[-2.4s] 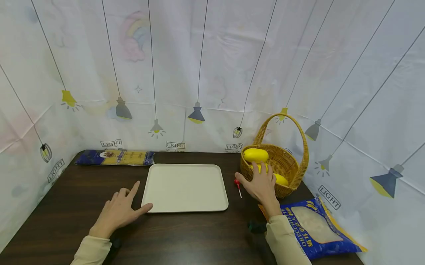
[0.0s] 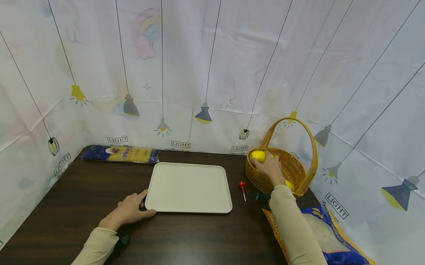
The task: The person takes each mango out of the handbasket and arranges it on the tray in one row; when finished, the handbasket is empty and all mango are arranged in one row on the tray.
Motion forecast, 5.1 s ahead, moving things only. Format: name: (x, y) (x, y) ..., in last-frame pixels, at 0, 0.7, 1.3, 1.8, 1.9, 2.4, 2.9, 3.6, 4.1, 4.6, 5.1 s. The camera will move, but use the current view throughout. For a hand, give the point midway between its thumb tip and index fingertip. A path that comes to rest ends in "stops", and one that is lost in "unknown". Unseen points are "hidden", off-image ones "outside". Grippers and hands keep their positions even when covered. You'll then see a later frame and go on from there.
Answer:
yellow mango: (261, 157) (259, 154) (237, 153) (212, 156) (209, 156) (192, 162) (175, 171) (163, 178) stops
right hand: (265, 154) (261, 152) (241, 151) (217, 155) (213, 156) (197, 162) (180, 172) (170, 179) (166, 180) (168, 181) (178, 175)

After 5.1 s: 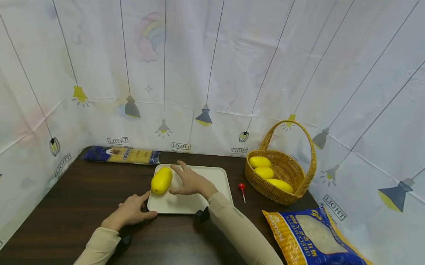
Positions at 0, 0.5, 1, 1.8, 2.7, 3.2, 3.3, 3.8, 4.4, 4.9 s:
right hand: (179, 176) (197, 171) (213, 170) (241, 163) (266, 162) unknown

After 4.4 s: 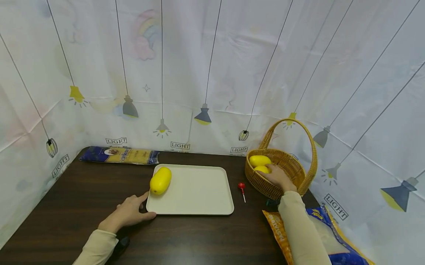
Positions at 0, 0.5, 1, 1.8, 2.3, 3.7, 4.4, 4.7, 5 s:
yellow mango: (264, 172) (264, 171) (265, 169) (258, 158) (240, 159) (184, 181) (177, 184) stops
right hand: (267, 166) (268, 166) (270, 163) (262, 153) (244, 154) (190, 178) (183, 180) stops

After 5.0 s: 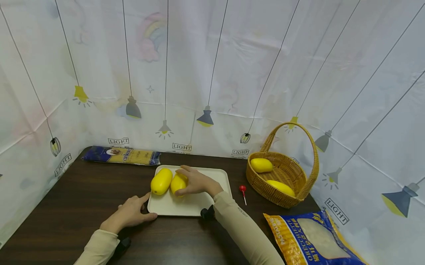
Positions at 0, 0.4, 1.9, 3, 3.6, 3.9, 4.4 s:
right hand: (184, 180) (191, 175) (258, 159) (265, 157) (265, 159) stops

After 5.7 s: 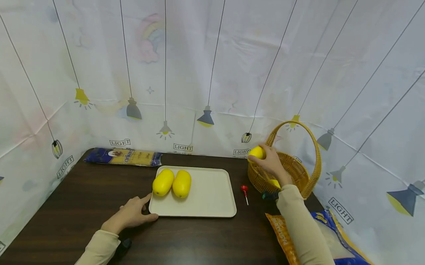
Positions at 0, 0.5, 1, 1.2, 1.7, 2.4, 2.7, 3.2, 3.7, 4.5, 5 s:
yellow mango: (258, 154) (245, 156) (228, 162) (220, 165) (210, 179) (202, 186) stops
right hand: (260, 150) (248, 152) (232, 158) (226, 162) (216, 175) (208, 183) (206, 183) (207, 182) (217, 173) (252, 161) (273, 163)

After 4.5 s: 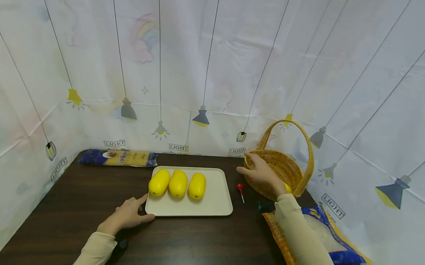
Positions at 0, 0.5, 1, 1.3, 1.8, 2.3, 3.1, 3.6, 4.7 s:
yellow mango: (286, 187) (286, 187) (280, 183) (276, 181) (271, 178) (269, 178) (272, 176) (270, 176) (267, 168)
right hand: (248, 160) (268, 161) (271, 166) (271, 168) (269, 167) (269, 166) (270, 168) (270, 169) (272, 160)

